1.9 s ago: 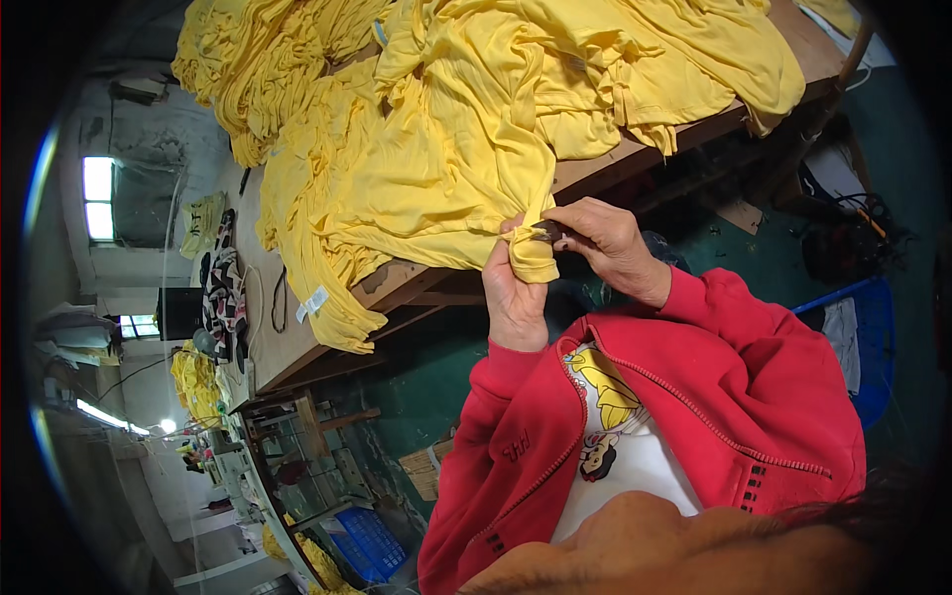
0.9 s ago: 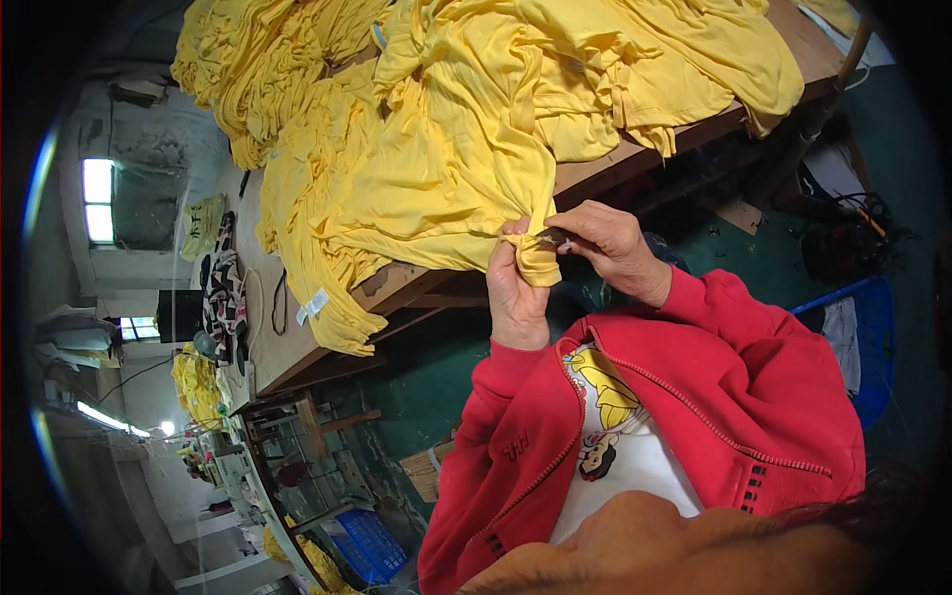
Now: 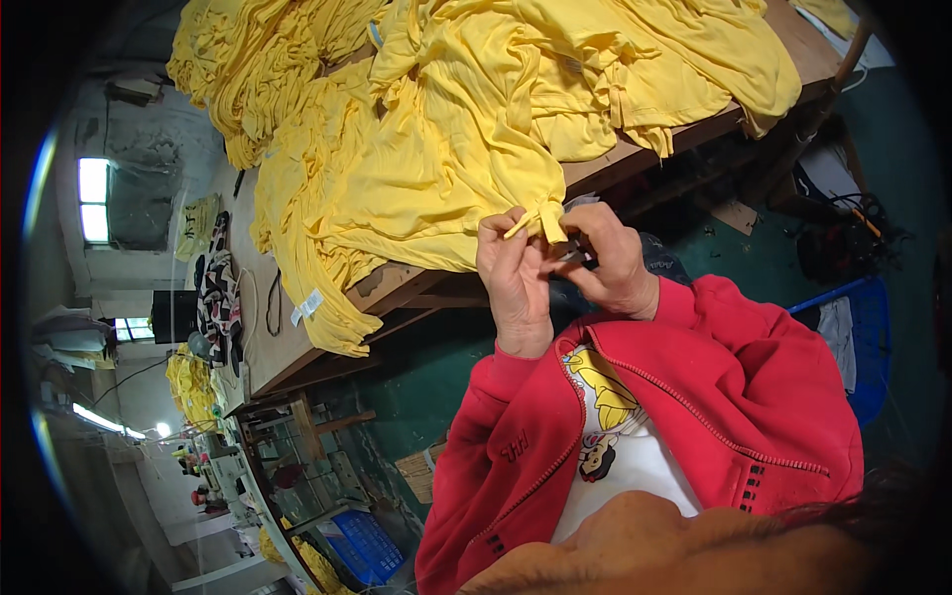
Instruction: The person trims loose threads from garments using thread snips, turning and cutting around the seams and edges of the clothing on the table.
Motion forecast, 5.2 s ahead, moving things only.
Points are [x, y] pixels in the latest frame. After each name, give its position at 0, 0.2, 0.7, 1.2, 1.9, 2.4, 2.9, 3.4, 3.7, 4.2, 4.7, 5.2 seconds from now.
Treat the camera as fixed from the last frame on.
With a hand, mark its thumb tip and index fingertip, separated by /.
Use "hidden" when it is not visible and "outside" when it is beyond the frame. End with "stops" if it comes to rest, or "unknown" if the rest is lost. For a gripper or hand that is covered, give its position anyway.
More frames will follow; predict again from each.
thread snips: [574, 253] [587, 236] [584, 213] [571, 228] [586, 220] [649, 175] [858, 153] outside outside [187, 392] outside outside
yellow shirt: [443, 158] [441, 160] [442, 155] [443, 159] [437, 162] [388, 186] [369, 172] [443, 145] [425, 145] [267, 434] [252, 237] [283, 188]
yellow shirt: [718, 54] [718, 54] [718, 54] [718, 54] [718, 54] [718, 54] [718, 54] [718, 54] [718, 54] [718, 54] [718, 54] [687, 9]
left hand: [518, 229]/[507, 223] [532, 232]/[513, 220] [535, 230]/[537, 222] [546, 231]/[549, 225] [579, 246]/[561, 217] [564, 241]/[535, 183] [324, 247]/[326, 231] [443, 276]/[448, 261] [454, 286]/[409, 253] [421, 251]/[354, 230] [141, 166]/[126, 193] [449, 174]/[457, 166]
right hand: [558, 255]/[565, 225] [579, 236]/[570, 223] [585, 232]/[574, 200] [582, 242]/[566, 215] [570, 243]/[561, 208] [621, 206]/[612, 203] [784, 161]/[790, 152] outside outside [204, 334]/[166, 359] outside outside

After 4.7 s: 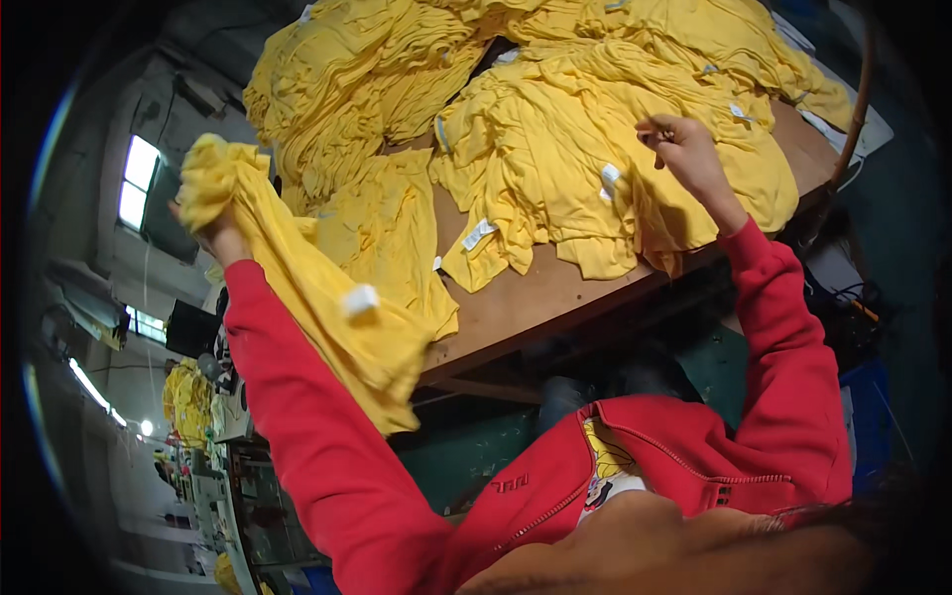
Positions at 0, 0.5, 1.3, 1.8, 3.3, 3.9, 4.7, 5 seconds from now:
thread snips: [656, 129] [633, 74] [529, 233] hidden [636, 118] [561, 315] [573, 294] [560, 306]
yellow shirt: [312, 290] [374, 254] stops
yellow shirt: [736, 164] [706, 137] [622, 163] [626, 223] [569, 234] [549, 258] stops
left hand: [222, 186]/[198, 203] [495, 276]/[502, 270] [478, 277]/[517, 256] [503, 285]/[497, 262] [526, 197]/[507, 196] [438, 315]/[433, 306] [515, 340]/[513, 335] [526, 340]/[516, 338]
right hand: [642, 131]/[637, 128] [636, 77]/[640, 74] [529, 247]/[519, 245] [606, 194]/[586, 174] [609, 126]/[612, 128] [568, 300]/[557, 291] [549, 311]/[550, 291] [555, 314]/[552, 291]

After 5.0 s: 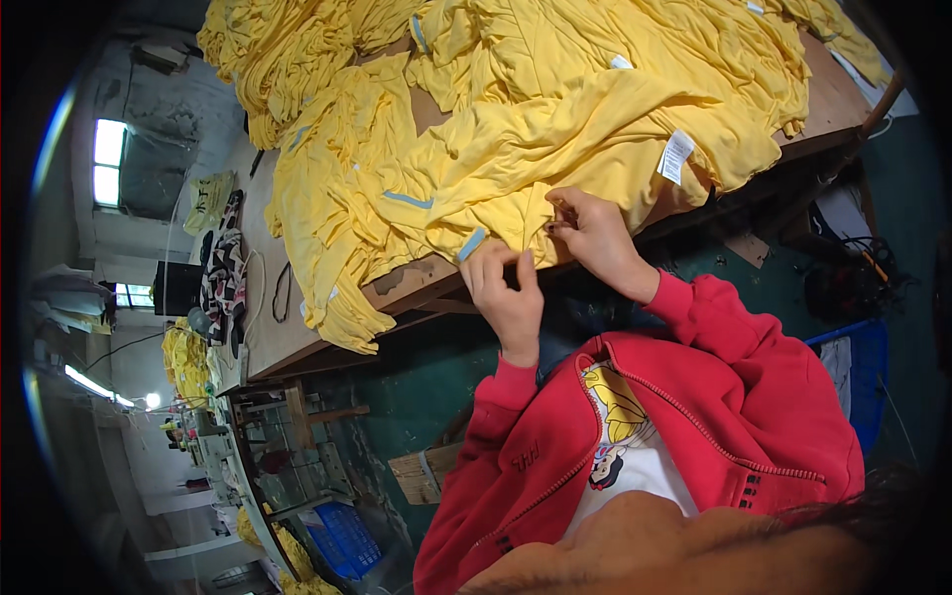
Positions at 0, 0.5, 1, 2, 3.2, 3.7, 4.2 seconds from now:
thread snips: [564, 214] [592, 209] [554, 230] [553, 229] [572, 320] [590, 179] [567, 225]
left hand: [525, 253]/[513, 251] [515, 222]/[509, 213] [492, 242]/[481, 226] [522, 242]/[514, 224] [522, 237]/[507, 228] [508, 237]/[510, 226] [489, 227]/[498, 213]
right hand: [558, 223]/[554, 196] [579, 218]/[572, 195] [568, 246]/[551, 209] [573, 242]/[557, 211] [565, 295]/[555, 272] [559, 208]/[554, 191] [576, 244]/[567, 211]

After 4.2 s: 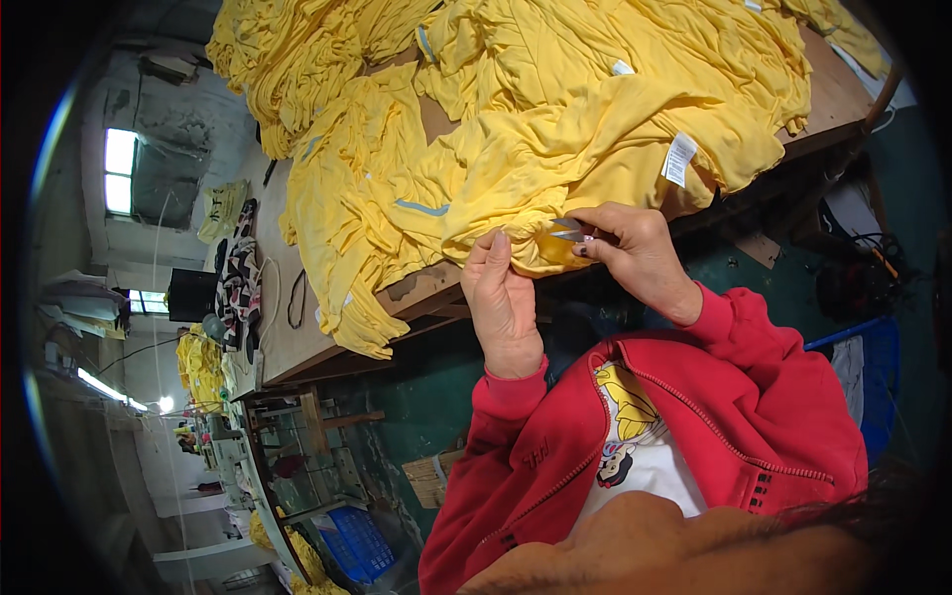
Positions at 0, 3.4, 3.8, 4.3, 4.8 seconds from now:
thread snips: [573, 231] [718, 128] [670, 170] [638, 150] [702, 85]
left hand: [497, 233]/[506, 220] [586, 201]/[573, 161] [541, 151]/[541, 153] [534, 197]/[528, 186] [520, 203]/[508, 188]
right hand: [582, 248]/[573, 216] [701, 115]/[692, 100] [657, 161]/[656, 121] [635, 153]/[608, 138] [680, 101]/[672, 95]

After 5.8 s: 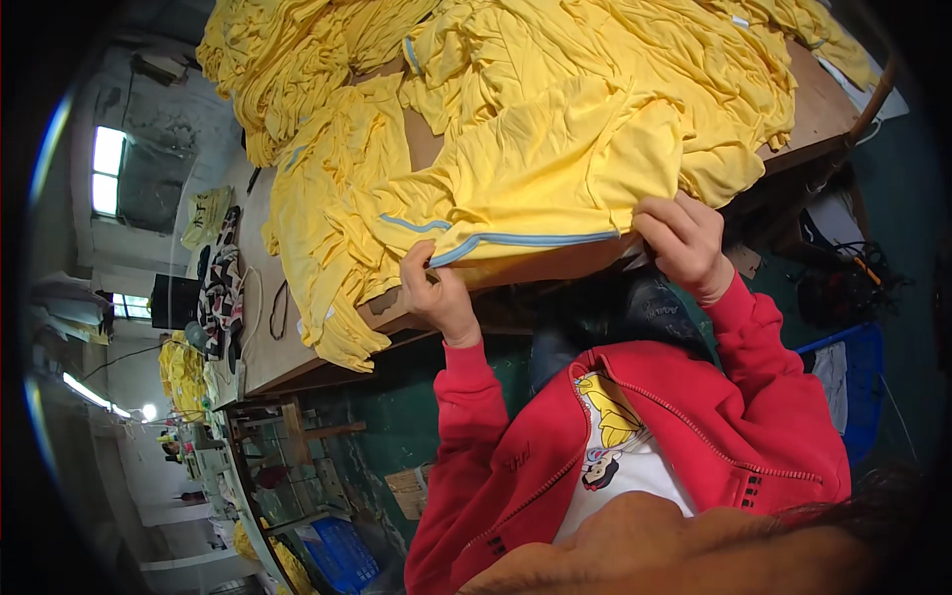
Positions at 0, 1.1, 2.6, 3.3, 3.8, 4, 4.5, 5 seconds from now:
thread snips: hidden [672, 99] [644, 208] [715, 125] [734, 100] [692, 137] [543, 205] [514, 230]
yellow shirt: [543, 186] [543, 198] [548, 207] [538, 204] [550, 189] [550, 191] [562, 182] [566, 183]
left hand: [432, 254]/[430, 249] [472, 256]/[472, 246] [484, 266]/[488, 253] [502, 284]/[499, 279] [388, 214]/[377, 210] [395, 211]/[393, 208] [497, 290]/[495, 282] [521, 296]/[517, 296]
right hand: [651, 229]/[642, 215] [667, 100]/[651, 83] [646, 206]/[625, 192] [719, 123]/[702, 96] [737, 103]/[717, 75] [681, 131]/[665, 108] [514, 226]/[511, 215] [494, 256]/[497, 257]

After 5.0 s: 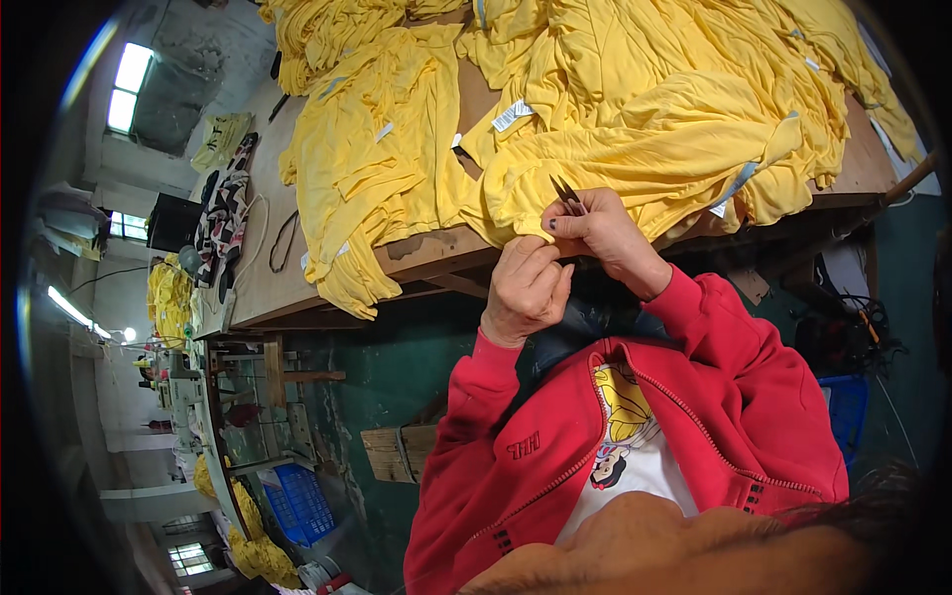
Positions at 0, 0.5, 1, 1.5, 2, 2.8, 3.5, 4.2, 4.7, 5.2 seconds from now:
thread snips: [570, 198] [562, 209] [565, 235] [581, 191] [554, 229] [553, 232] [558, 233] [614, 229] [589, 209] [574, 252]
left hand: [563, 265]/[560, 264] [511, 236]/[512, 229] [517, 238]/[515, 226] [526, 248]/[528, 229] [525, 244]/[528, 222] [530, 244]/[531, 220] [539, 243]/[540, 226] [526, 245]/[525, 230] [537, 246]/[529, 233] [519, 247]/[508, 241]
right hand: [544, 219]/[546, 221] [538, 231]/[540, 222] [546, 245]/[544, 231] [563, 214]/[563, 221] [570, 243]/[553, 215] [575, 242]/[560, 216] [580, 243]/[564, 217] [590, 251]/[585, 248] [565, 227]/[566, 225] [555, 250]/[567, 235]

